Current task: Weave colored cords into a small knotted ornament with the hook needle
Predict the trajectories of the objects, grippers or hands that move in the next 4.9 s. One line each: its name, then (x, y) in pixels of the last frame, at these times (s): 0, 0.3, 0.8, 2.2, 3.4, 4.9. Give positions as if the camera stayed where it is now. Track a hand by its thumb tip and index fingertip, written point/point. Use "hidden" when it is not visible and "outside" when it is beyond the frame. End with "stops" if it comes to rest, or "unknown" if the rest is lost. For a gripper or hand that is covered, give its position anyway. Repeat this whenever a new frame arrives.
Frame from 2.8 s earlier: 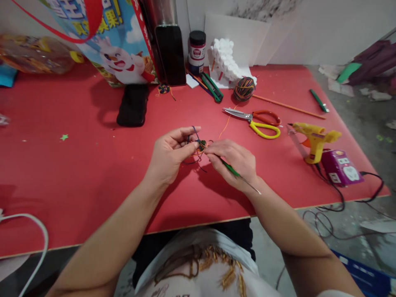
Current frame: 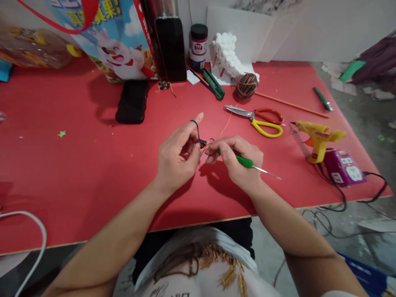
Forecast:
green-handled crochet hook: (242, 161) (233, 156) (232, 163) (231, 154) (241, 145) (241, 142)
small multicolored knotted cord ornament: (202, 144) (199, 142) (199, 143) (209, 147) (212, 145) (207, 139)
left hand: (201, 145)/(203, 116) (198, 141)/(196, 113) (197, 142)/(199, 115) (208, 148)/(205, 117) (211, 151)/(204, 118) (208, 143)/(203, 117)
right hand: (219, 145)/(211, 150) (209, 152)/(209, 146) (214, 157)/(204, 157) (214, 152)/(218, 137) (225, 142)/(220, 138) (232, 133)/(226, 135)

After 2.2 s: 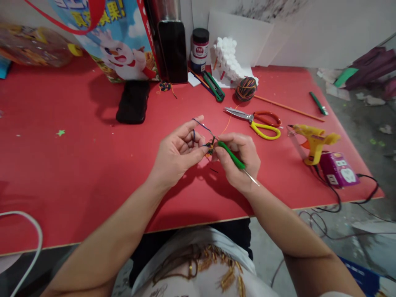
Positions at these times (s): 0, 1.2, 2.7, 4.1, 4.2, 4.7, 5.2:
green-handled crochet hook: (231, 155) (242, 146) (242, 143) (245, 151) (245, 151) (245, 143) (246, 147)
small multicolored knotted cord ornament: (210, 148) (214, 146) (209, 140) (204, 140) stops
left hand: (209, 149)/(206, 118) (212, 151)/(206, 120) (210, 144)/(205, 118) (206, 142)/(200, 113) (206, 142)/(199, 113) (208, 145)/(202, 117) (206, 143)/(206, 127)
right hand: (215, 153)/(219, 139) (226, 143)/(221, 139) (234, 135)/(227, 137) (227, 141)/(221, 141) (227, 142)/(221, 141) (233, 132)/(228, 137) (230, 137)/(226, 139)

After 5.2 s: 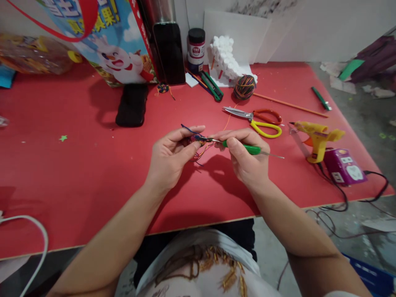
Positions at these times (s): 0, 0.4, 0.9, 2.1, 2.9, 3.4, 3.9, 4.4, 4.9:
green-handled crochet hook: (243, 148) (242, 151) (243, 153) (241, 154) (242, 150) (242, 147) (242, 151) (240, 160) (231, 165)
left hand: (203, 144)/(202, 128) (203, 143)/(202, 129) (202, 143)/(203, 130) (201, 142)/(202, 134) (200, 140)/(199, 138) (200, 140)/(199, 139) (200, 141)/(201, 137) (201, 141)/(202, 138) (204, 144)/(205, 142)
right hand: (227, 138)/(223, 140) (223, 144)/(218, 143) (222, 146)/(219, 144) (219, 147)/(216, 143) (224, 140)/(219, 142) (225, 137)/(220, 141) (222, 142)/(217, 141) (216, 150)/(211, 147) (209, 156)/(207, 148)

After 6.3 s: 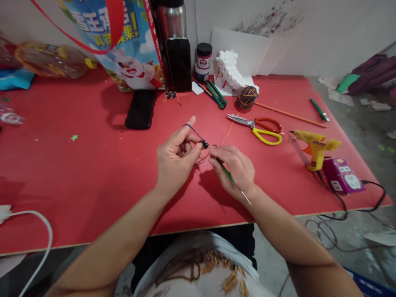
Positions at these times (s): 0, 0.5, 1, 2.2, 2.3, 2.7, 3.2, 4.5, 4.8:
green-handled crochet hook: (225, 171) (243, 167) (225, 173) (231, 167) (233, 169) (238, 169) (249, 160) (237, 152) (237, 153)
small multicolored knotted cord ornament: (204, 144) (205, 147) (205, 147) (208, 150) (208, 150) (206, 150) (206, 160) (210, 149) (210, 150)
left hand: (204, 145)/(197, 118) (206, 149)/(201, 116) (207, 146)/(199, 126) (210, 152)/(199, 113) (209, 150)/(200, 113) (207, 149)/(205, 117) (207, 161)/(215, 127) (213, 154)/(208, 123) (213, 153)/(208, 123)
right hand: (209, 162)/(209, 154) (220, 156)/(217, 156) (210, 164)/(208, 157) (216, 160)/(214, 153) (216, 161)/(214, 155) (219, 162)/(215, 159) (225, 161)/(224, 161) (227, 148)/(223, 146) (225, 148)/(222, 147)

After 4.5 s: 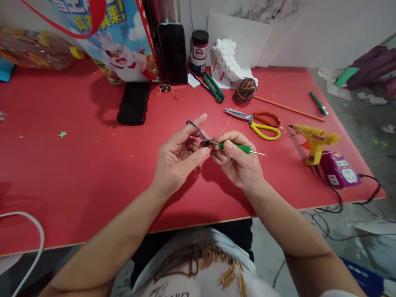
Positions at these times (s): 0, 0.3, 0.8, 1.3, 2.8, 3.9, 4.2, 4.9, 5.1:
green-handled crochet hook: (235, 148) (235, 148) (233, 148) (236, 147) (230, 153) (244, 159) (251, 159) (236, 147) (228, 146)
small multicolored knotted cord ornament: (207, 144) (207, 145) (206, 146) (208, 144) (203, 146) (202, 151) (203, 159) (210, 148) (205, 147)
left hand: (210, 150)/(205, 117) (210, 148)/(204, 117) (212, 150)/(199, 112) (212, 150)/(203, 116) (212, 150)/(199, 116) (207, 154)/(205, 121) (208, 161)/(211, 131) (213, 152)/(207, 123) (208, 148)/(202, 117)
right hand: (224, 143)/(220, 141) (222, 144)/(220, 142) (223, 144)/(218, 143) (223, 141)/(220, 139) (217, 150)/(209, 142) (229, 156)/(222, 147) (235, 157)/(229, 151) (232, 143)/(226, 140) (224, 142)/(217, 138)

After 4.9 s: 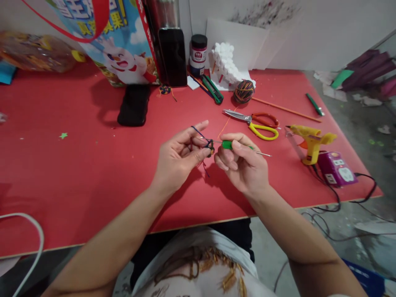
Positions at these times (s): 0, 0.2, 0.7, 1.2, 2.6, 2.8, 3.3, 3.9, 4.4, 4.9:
green-handled crochet hook: (235, 146) (227, 146) (226, 147) (222, 147) (224, 144) (226, 143) (227, 144) (228, 144) (232, 144) (233, 146)
small multicolored knotted cord ornament: (210, 148) (205, 146) (200, 144) (196, 147) (205, 143) (207, 142) (207, 143) (209, 144) stops
left hand: (213, 152)/(207, 123) (208, 147)/(201, 118) (211, 151)/(201, 118) (209, 153)/(200, 118) (212, 154)/(204, 124) (209, 150)/(204, 125) (210, 151)/(204, 122) (211, 152)/(207, 124) stops
right hand: (231, 143)/(225, 140) (223, 142)/(216, 137) (221, 143)/(215, 138) (218, 144)/(212, 139) (222, 139)/(216, 137) (223, 138)/(219, 136) (225, 138)/(221, 135) (226, 139)/(221, 136) (222, 141)/(220, 137) (216, 143)/(219, 138)

